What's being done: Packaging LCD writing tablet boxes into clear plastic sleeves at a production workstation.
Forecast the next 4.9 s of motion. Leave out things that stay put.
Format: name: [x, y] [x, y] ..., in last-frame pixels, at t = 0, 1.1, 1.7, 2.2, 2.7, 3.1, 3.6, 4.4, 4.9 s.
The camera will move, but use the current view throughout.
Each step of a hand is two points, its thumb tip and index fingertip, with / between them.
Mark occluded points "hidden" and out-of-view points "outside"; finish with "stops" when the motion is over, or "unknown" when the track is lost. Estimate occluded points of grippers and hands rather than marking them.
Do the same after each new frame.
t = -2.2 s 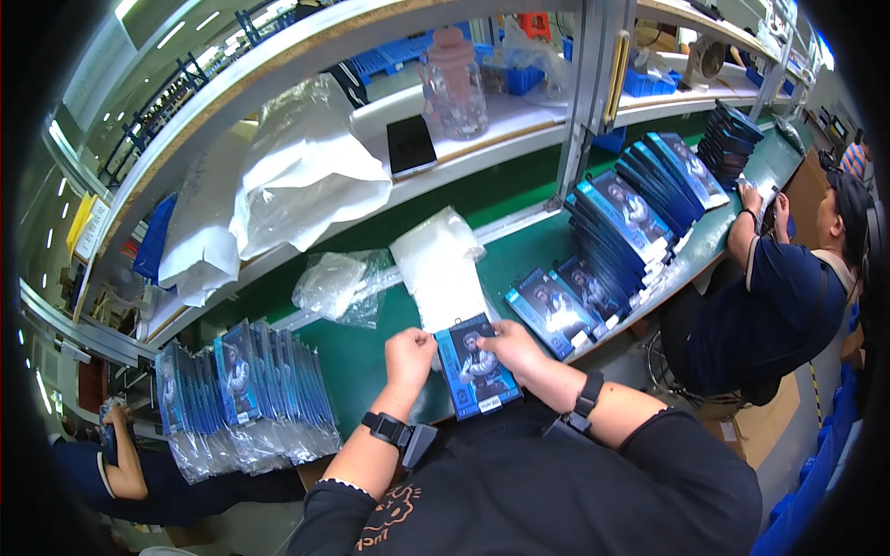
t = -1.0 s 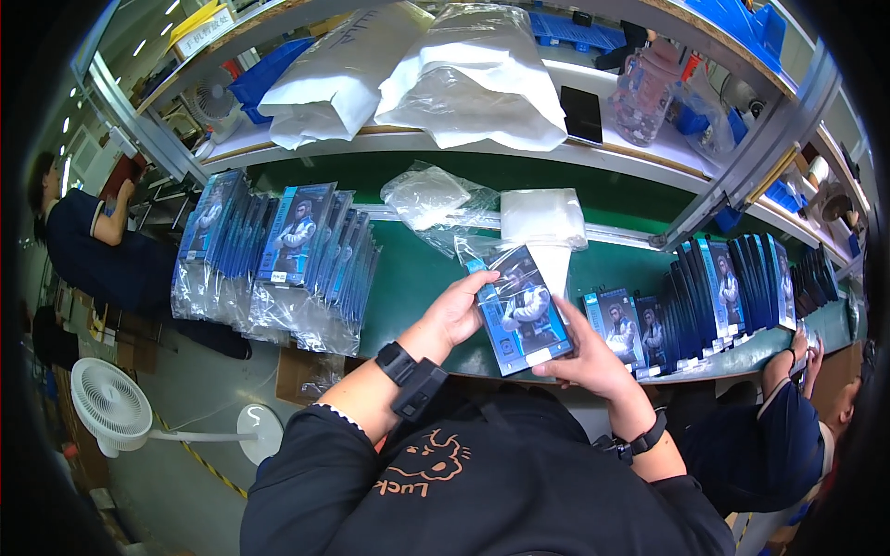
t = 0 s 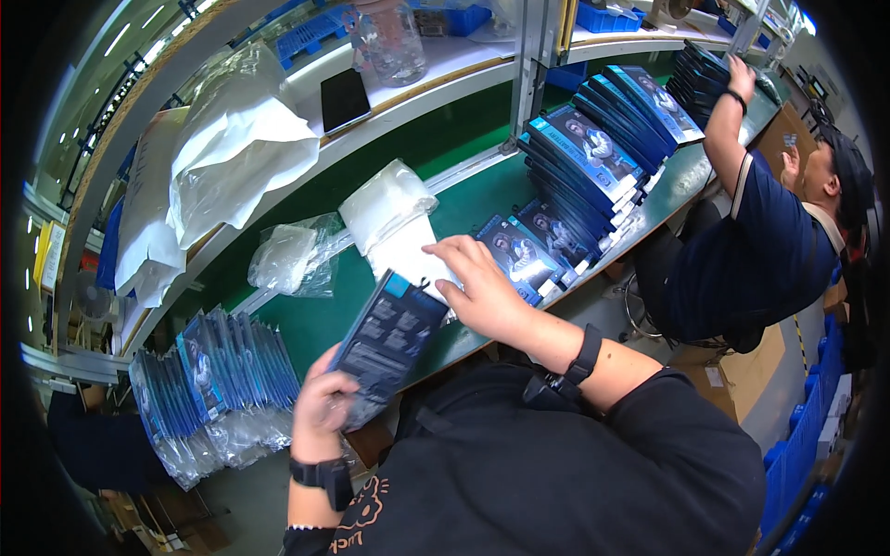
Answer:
blue writing tablet box: [385, 347] [194, 371] [194, 371] [194, 371] [194, 371] [194, 371] [194, 371] hidden hidden
blue writing tablet box: [517, 257] [490, 276] [435, 338] [447, 329] [436, 317] [393, 317] [439, 341] [184, 362] [180, 365]
blue writing tablet box: [556, 234] [556, 234] [556, 234] [556, 234] [556, 234] [556, 234] [556, 234] [556, 234] [522, 264]
clear plastic sleeve: [381, 354] [198, 381] [198, 381] [198, 381] [198, 381] [198, 381] [198, 381] hidden hidden
clear plastic sleeve: hidden [410, 282] [408, 273] [406, 276] [408, 272] [388, 309] [442, 347] [188, 373] [183, 375]
left hand: [345, 385]/[353, 337] [399, 329]/[408, 316] [387, 306]/[388, 300] [386, 314]/[391, 302] [391, 319]/[392, 307] [372, 292]/[387, 288] [395, 311]/[437, 322] [212, 380]/[178, 367] [398, 333]/[402, 325]
right hand: [442, 285]/[435, 249] [500, 257]/[491, 268] [438, 317]/[424, 299] [447, 310]/[439, 283] [437, 303]/[443, 291] [426, 342]/[428, 307] [428, 338]/[414, 345] outside [498, 305]/[512, 243]

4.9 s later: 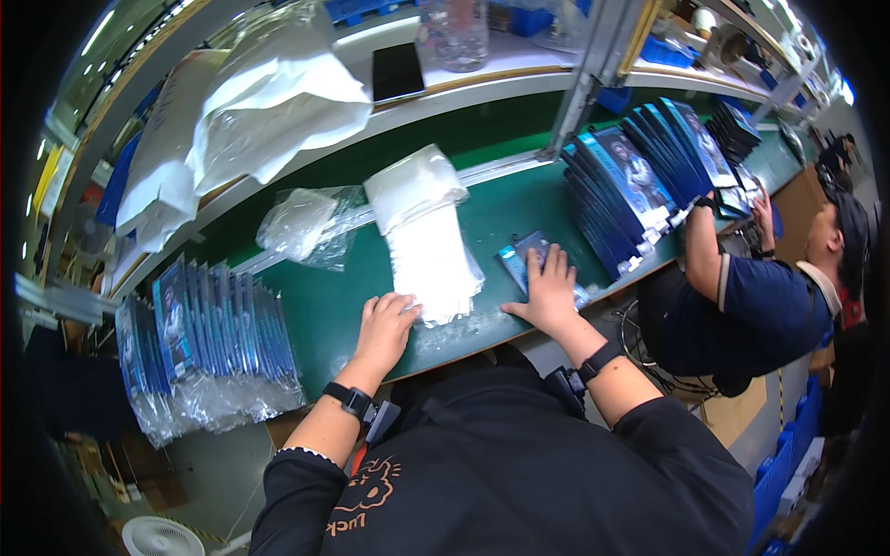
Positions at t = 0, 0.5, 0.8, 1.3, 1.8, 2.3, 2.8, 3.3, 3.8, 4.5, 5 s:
blue writing tablet box: [542, 272] [519, 297] [426, 328] [451, 315] [453, 313] [455, 320] [444, 297] [380, 232] [261, 285] [203, 315] [193, 324]
clear plastic sleeve: [434, 267] [433, 265] [430, 255] [422, 254] [424, 257] [432, 264] [435, 274] [397, 247] [263, 302] [210, 329] [201, 342]
left hand: [409, 319]/[414, 311] [405, 282]/[411, 277] [406, 284]/[409, 276] [390, 285]/[395, 273] [394, 288]/[405, 272] [407, 293]/[427, 273] [407, 259]/[403, 260] [420, 317]/[452, 306] [238, 354]/[217, 311] [220, 365]/[182, 326] [110, 448]/[109, 442]
right hand: [510, 308]/[536, 250] [509, 274]/[494, 275] [434, 301]/[422, 286] [453, 287]/[454, 261] [455, 288]/[448, 262] [456, 289]/[454, 272] [461, 270]/[464, 274] [438, 275]/[429, 225] [304, 412]/[256, 368] [257, 332]/[289, 322] [253, 330]/[265, 330]

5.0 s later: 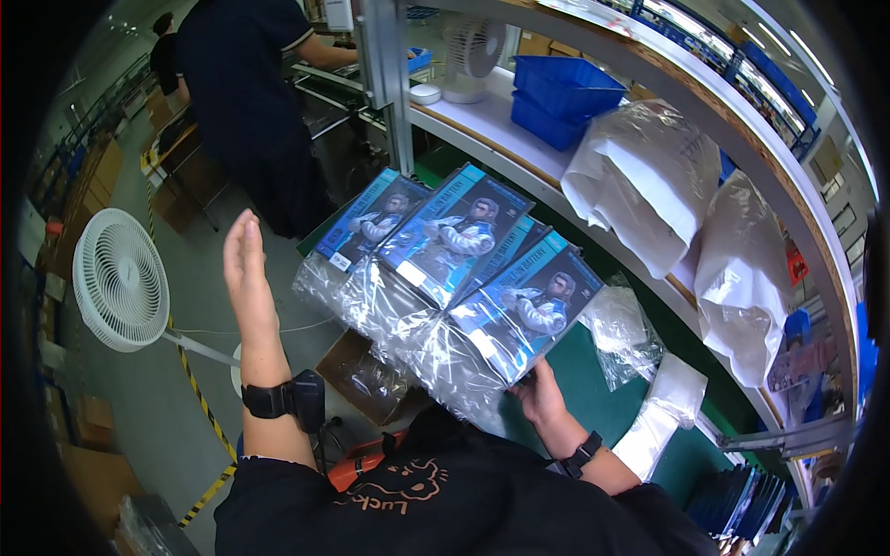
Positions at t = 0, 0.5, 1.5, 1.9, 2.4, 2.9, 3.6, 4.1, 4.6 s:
blue writing tablet box: [528, 306] [528, 306] [528, 306] [528, 294] [501, 274] [464, 250] hidden hidden hidden
stack of sleeved blue boxes: [442, 295] [447, 294] [449, 288] [441, 287] [424, 270] [409, 251] [420, 244] stops
clear plastic sleeve: [512, 322] [512, 322] [512, 322] [516, 315] [487, 294] [452, 268] hidden hidden hidden
left hand: [247, 228]/[247, 209] [247, 229]/[251, 215] [272, 240]/[285, 210] [325, 287]/[353, 282] [350, 292]/[363, 289] [360, 329]/[368, 327] [440, 356]/[437, 357] [521, 434]/[509, 433] [602, 447]/[611, 447]
right hand: [534, 350]/[518, 344] [583, 341]/[554, 334] [565, 334]/[541, 331] [533, 335]/[508, 333] [521, 317]/[496, 318] [502, 295]/[476, 304] [559, 350]/[541, 352] [766, 493]/[780, 491] [725, 485]/[750, 482]

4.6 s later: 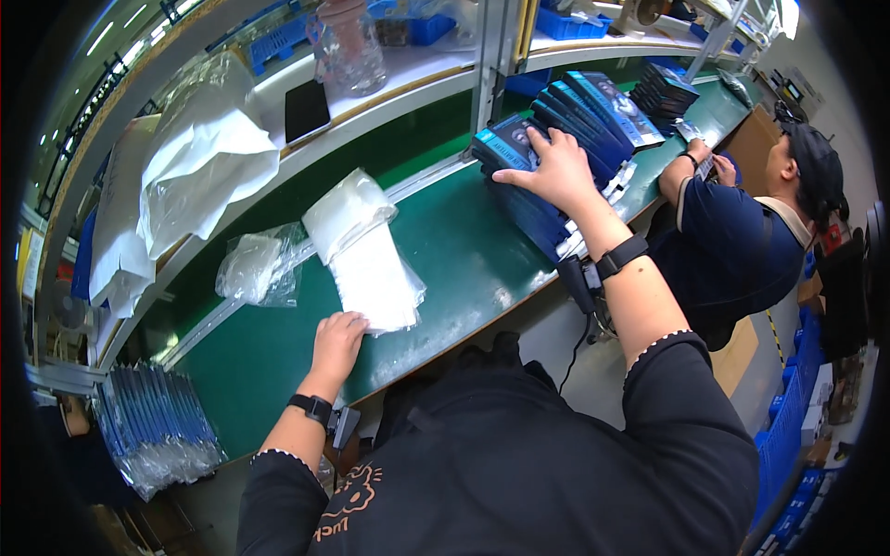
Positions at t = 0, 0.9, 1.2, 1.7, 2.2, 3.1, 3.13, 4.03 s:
blue writing tablet box: [526, 156] [372, 337] [385, 340] [378, 332] [381, 333] [360, 310] [365, 310] [355, 336]
clear plastic sleeve: [375, 281] [369, 280] [363, 278] [364, 274] [367, 279] [353, 310] [358, 312] [350, 343]
left hand: [361, 336]/[366, 325] [345, 305]/[347, 299] [333, 312]/[338, 307] [327, 312]/[332, 296] [340, 319]/[340, 299] [299, 313]/[341, 354] [303, 318]/[339, 354] [324, 373]/[338, 346]
right hand: [501, 179]/[536, 130] [378, 317]/[371, 308] [383, 320]/[376, 308] [381, 307]/[386, 303] [381, 317]/[393, 314] [358, 296]/[349, 276] [357, 296]/[349, 278] [419, 279]/[409, 261]

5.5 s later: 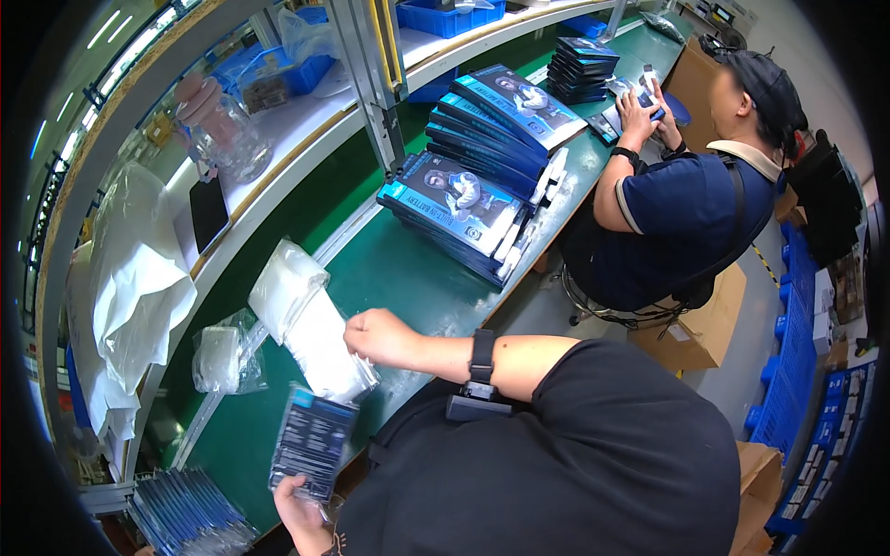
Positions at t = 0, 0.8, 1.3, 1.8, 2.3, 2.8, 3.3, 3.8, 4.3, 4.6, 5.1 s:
blue writing tablet box: [311, 442] [279, 455] [279, 455] [279, 455] [279, 455] [279, 455] [279, 455] hidden hidden hidden hidden
blue writing tablet box: [452, 199] [425, 222] [392, 344] [337, 391] [352, 399] [326, 407] [305, 371] [257, 432] [276, 458] hidden hidden
clear plastic sleeve: [310, 449] [281, 459] [281, 459] [281, 459] [281, 459] [281, 459] [281, 459] hidden hidden hidden hidden
clear plastic sleeve: hidden [333, 352] [329, 353] [321, 336] [324, 342] [316, 363] [310, 376] [270, 445] [279, 460] hidden hidden
left hand: [299, 484]/[295, 456] [335, 393]/[334, 387] [322, 399]/[323, 386] [294, 379]/[300, 373] [304, 388]/[308, 380] [283, 376]/[301, 368] [292, 406]/[337, 408] [264, 448]/[243, 420] [298, 455]/[257, 447] [296, 417]/[270, 407] [324, 393]/[323, 377]
right hand: [335, 349]/[352, 363] [397, 244]/[410, 180] [362, 312]/[357, 349] [327, 374]/[324, 378] [343, 374]/[342, 354] [316, 379]/[340, 384] [311, 387]/[292, 359] [316, 438]/[294, 417] [389, 235]/[385, 216] [420, 234]/[439, 186] [395, 237]/[412, 185]

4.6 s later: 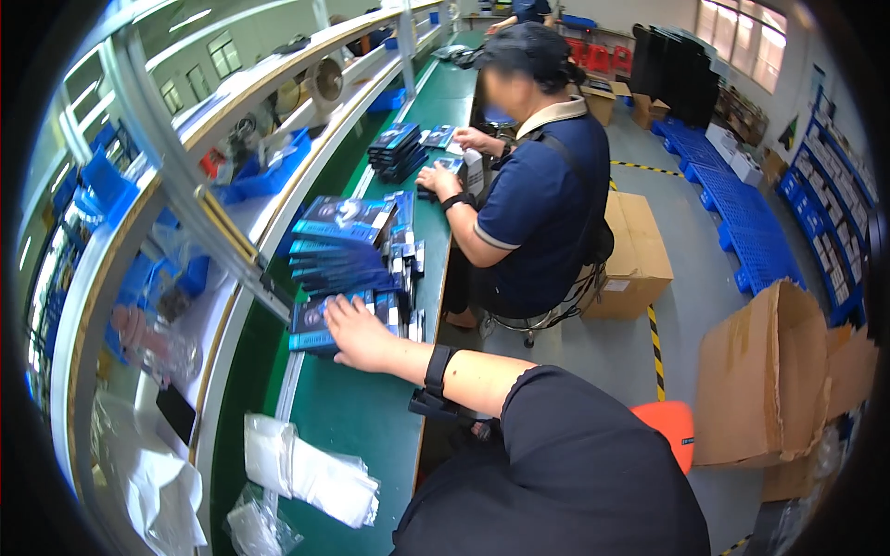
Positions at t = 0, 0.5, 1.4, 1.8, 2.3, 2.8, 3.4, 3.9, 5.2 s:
blue writing tablet box: [341, 321] [334, 326] [368, 499] [372, 499] [364, 489] [353, 484] [441, 449] [422, 469] [383, 489]
clear plastic sleeve: [334, 485] [334, 485] [319, 472] [318, 477] [310, 473] [321, 475] [336, 478] [322, 478] [322, 480]
left hand: [342, 549]/[316, 551] [348, 516]/[339, 505] [326, 511]/[328, 505] [325, 508]/[325, 506] [318, 496]/[309, 486] [324, 486]/[323, 471] [353, 514]/[353, 516] [365, 489]/[356, 479] [341, 515]/[331, 496]
right hand: [338, 354]/[329, 310] [319, 366]/[310, 321] [346, 492]/[347, 497] [353, 487]/[343, 483] [347, 476]/[337, 460] [331, 470]/[333, 454] [427, 428]/[411, 427] [409, 448]/[393, 448] [364, 476]/[349, 451]

